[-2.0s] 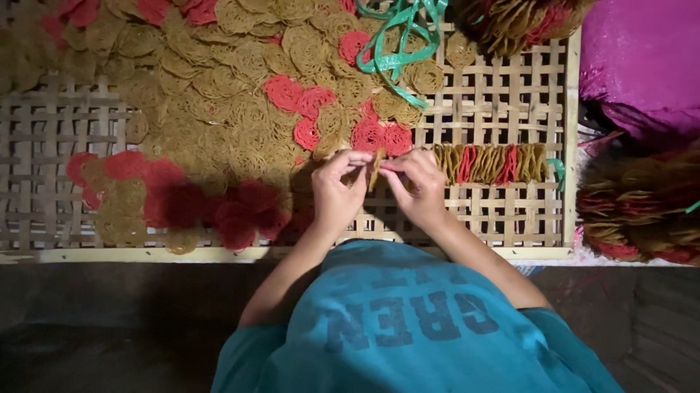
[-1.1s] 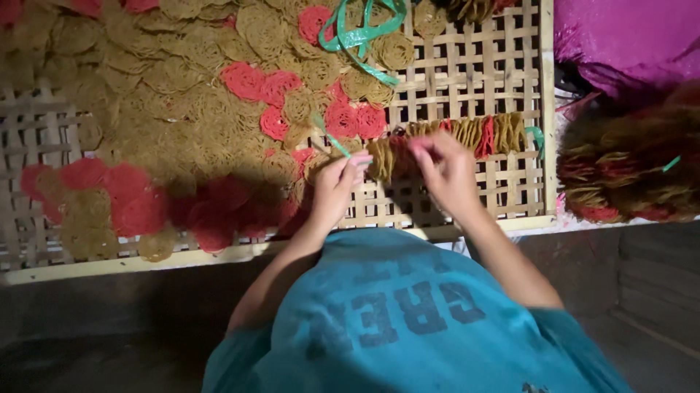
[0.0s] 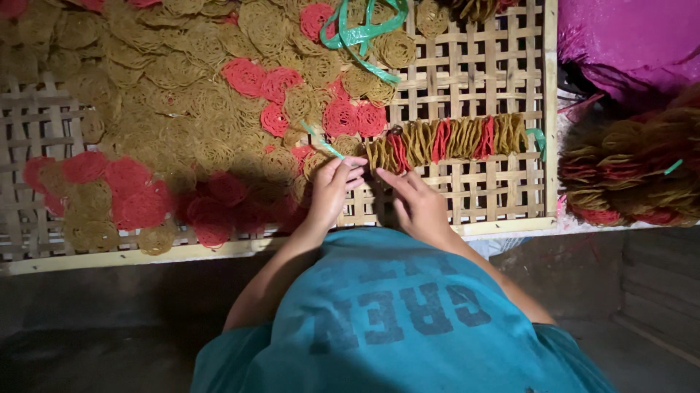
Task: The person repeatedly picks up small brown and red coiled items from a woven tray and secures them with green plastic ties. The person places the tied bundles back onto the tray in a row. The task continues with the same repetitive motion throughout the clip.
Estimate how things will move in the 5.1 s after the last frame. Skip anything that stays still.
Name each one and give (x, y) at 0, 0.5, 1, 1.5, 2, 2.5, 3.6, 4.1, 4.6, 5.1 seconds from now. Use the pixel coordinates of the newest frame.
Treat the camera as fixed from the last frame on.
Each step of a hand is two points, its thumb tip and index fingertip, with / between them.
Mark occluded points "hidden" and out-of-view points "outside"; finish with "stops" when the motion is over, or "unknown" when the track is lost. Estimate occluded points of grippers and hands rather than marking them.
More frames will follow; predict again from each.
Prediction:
green tie strung with crackers: (446, 141) (457, 146) (460, 154) (459, 159) (459, 149) (461, 149) (460, 146) (449, 143) (443, 141) (442, 141)
brown coiled cracker: hidden hidden hidden (315, 136) (343, 153) (348, 154) hidden hidden hidden hidden
left hand: (345, 162)/(361, 161) (373, 173)/(371, 174) (359, 166)/(358, 152) (309, 140)/(315, 127) (327, 153)/(340, 143) (338, 155)/(347, 146) (362, 156)/(367, 151) (360, 164)/(367, 163) (347, 161)/(359, 159) (347, 162)/(359, 160)
right hand: (398, 199)/(383, 170) (371, 158)/(368, 150) (383, 154)/(381, 152) (370, 160)/(370, 156) (362, 161)/(365, 155) (360, 163)/(365, 158) (379, 166)/(375, 153) (418, 144)/(412, 130) (401, 197)/(389, 169) (407, 196)/(394, 173)

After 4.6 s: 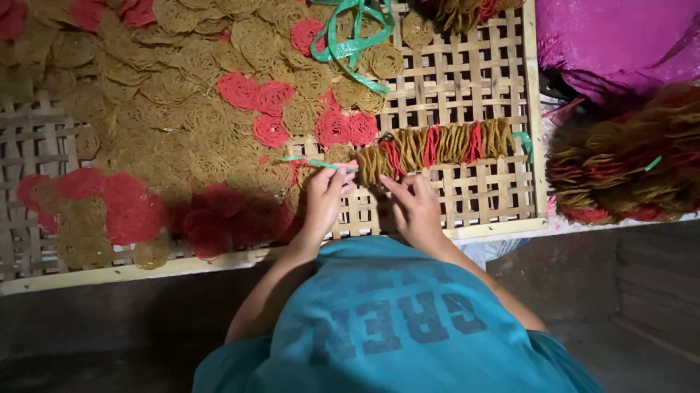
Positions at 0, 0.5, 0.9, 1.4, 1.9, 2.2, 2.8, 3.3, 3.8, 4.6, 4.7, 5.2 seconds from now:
green tie strung with crackers: (435, 147) (434, 148) (437, 149) (437, 149) (437, 149) (436, 149) (435, 147) (444, 150) (445, 158) (445, 157) (445, 156) (450, 155)
brown coiled cracker: hidden hidden hidden hidden hidden hidden hidden hidden hidden (335, 148) (338, 151) (351, 162)
left hand: (341, 169)/(353, 167) (341, 170)/(353, 167) (343, 167)/(354, 166) (343, 169)/(355, 167) (343, 167)/(355, 167) (344, 167)/(354, 165) (344, 166)/(355, 165) (361, 175)/(364, 169) (268, 153)/(255, 139) (325, 156)/(317, 147) (329, 160)/(323, 149) (340, 174)/(342, 160)
right hand: (396, 204)/(383, 177) (401, 203)/(388, 181) (399, 203)/(385, 176) (404, 203)/(387, 177) (413, 199)/(402, 176) (396, 206)/(381, 179) (404, 194)/(386, 167) (370, 177)/(366, 155) (380, 161)/(369, 159) (350, 167)/(349, 160) (352, 167)/(351, 159) (356, 162)/(363, 151)

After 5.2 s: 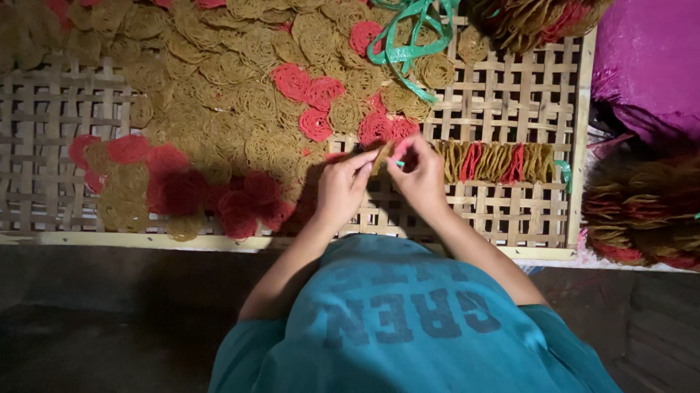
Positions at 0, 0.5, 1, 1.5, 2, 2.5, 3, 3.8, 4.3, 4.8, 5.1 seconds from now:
brown coiled cracker: (382, 157) (398, 177) hidden hidden hidden hidden hidden hidden hidden hidden hidden
red coiled cracker: (324, 93) (324, 93) (324, 93) (324, 93) (324, 93) (324, 93) (324, 93) (324, 93) (325, 95) (363, 145) (369, 149)
left hand: (368, 168)/(373, 155) (378, 170)/(378, 168) (401, 179)/(399, 157) (368, 162)/(380, 160) (367, 161)/(380, 160) (370, 163)/(382, 161) (388, 178)/(390, 170) (250, 134)/(242, 119) (316, 104)/(324, 84) (350, 149)/(349, 138) (363, 158)/(363, 144)
right hand: (387, 158)/(397, 148) (408, 175)/(407, 164) (391, 163)/(386, 157) (442, 210)/(427, 186) (431, 201)/(416, 174) (427, 192)/(406, 167) (391, 177)/(389, 162) (419, 158)/(415, 153) (409, 162)/(403, 160) (380, 155)/(384, 151) (378, 161)/(379, 153)

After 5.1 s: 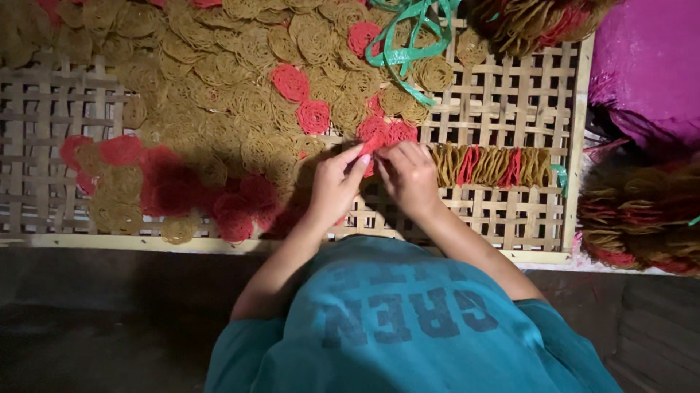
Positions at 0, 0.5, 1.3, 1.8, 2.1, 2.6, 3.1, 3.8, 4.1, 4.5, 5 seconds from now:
red coiled cracker: (372, 148) (371, 165) (390, 181) hidden hidden hidden hidden hidden hidden hidden hidden
red coiled cracker: (290, 83) (290, 83) (301, 90) (356, 132) (364, 140) (366, 139) (373, 145) (384, 175) (393, 174) hidden hidden
red coiled cracker: (313, 117) (313, 117) (313, 117) (313, 117) (313, 117) (313, 117) (313, 117) (313, 117) (313, 117) (317, 116) (356, 140)
left hand: (365, 158)/(365, 144) (367, 159)/(371, 148) (293, 88)/(273, 79) (341, 141)/(337, 123) (352, 150)/(350, 130) (359, 154)/(357, 136) (366, 162)/(365, 144) (376, 165)/(371, 162) (380, 158)/(376, 154) (319, 125)/(307, 98) (350, 149)/(341, 132)
right hand: (380, 160)/(381, 152) (378, 164)/(377, 144) (398, 168)/(394, 162) (381, 157)/(382, 153) (377, 153)/(381, 152) (378, 154)/(381, 150) (382, 153)/(390, 136) (393, 166)/(396, 158) (408, 160)/(399, 150) (404, 158)/(402, 159) (377, 153)/(381, 151)

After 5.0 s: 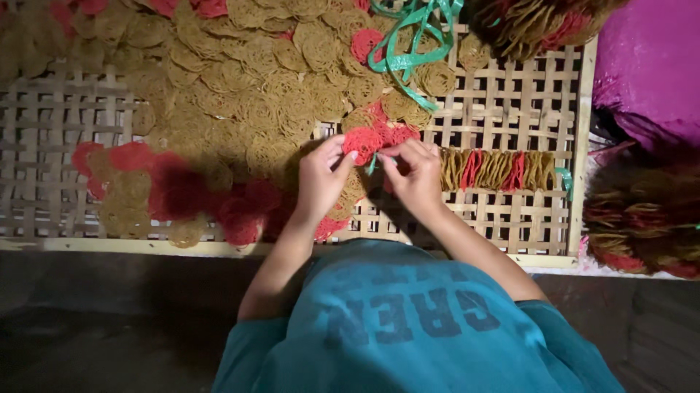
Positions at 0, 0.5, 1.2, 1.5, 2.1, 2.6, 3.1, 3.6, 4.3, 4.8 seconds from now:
green tie strung with crackers: (481, 170) (481, 171) (479, 172) (480, 171) (479, 172) (479, 171) (472, 173) (471, 173) (514, 156) (508, 160)
red coiled cracker: (361, 145) (376, 155) (380, 172) (383, 174) (383, 183) (382, 187) (384, 178) hidden hidden hidden
left hand: (356, 154)/(346, 137) (376, 169)/(375, 148) (373, 163)/(375, 154) (376, 173)/(378, 168) (375, 182)/(381, 181) (372, 187)/(381, 186) (354, 170)/(358, 170) (370, 176)/(369, 171) (418, 171)/(428, 162) (394, 174)/(401, 172)
right hand: (382, 158)/(386, 156) (382, 157)/(393, 156) (387, 171)/(388, 160) (390, 171)/(392, 163) (389, 182)/(393, 169) (384, 191)/(388, 176) (397, 191)/(390, 183) (385, 182)/(384, 179) (402, 182)/(409, 177) (406, 184)/(412, 178)

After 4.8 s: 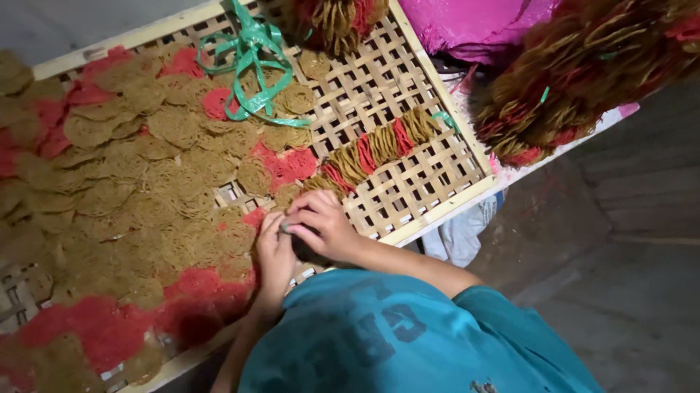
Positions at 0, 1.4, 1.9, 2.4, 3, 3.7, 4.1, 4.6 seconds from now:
green tie strung with crackers: (367, 153) (347, 187) (364, 182) (356, 182) (352, 183) (356, 179) (356, 179) (349, 178)
brown coiled cracker: hidden hidden (79, 189) (241, 223) (261, 233) (271, 230) (277, 237) (295, 227)
left hand: (286, 221)/(293, 213) (271, 253)/(265, 250) (148, 190)/(101, 180) (239, 228)/(233, 210) (259, 241)/(253, 219) (260, 256)/(268, 227) (271, 236)/(274, 227) (268, 229)/(269, 220)
right hand: (288, 230)/(290, 222) (288, 244)/(283, 237) (305, 212)/(298, 205) (289, 226)/(289, 223) (277, 232)/(277, 228) (279, 233)/(284, 230) (285, 235)/(291, 216) (323, 229)/(311, 217)

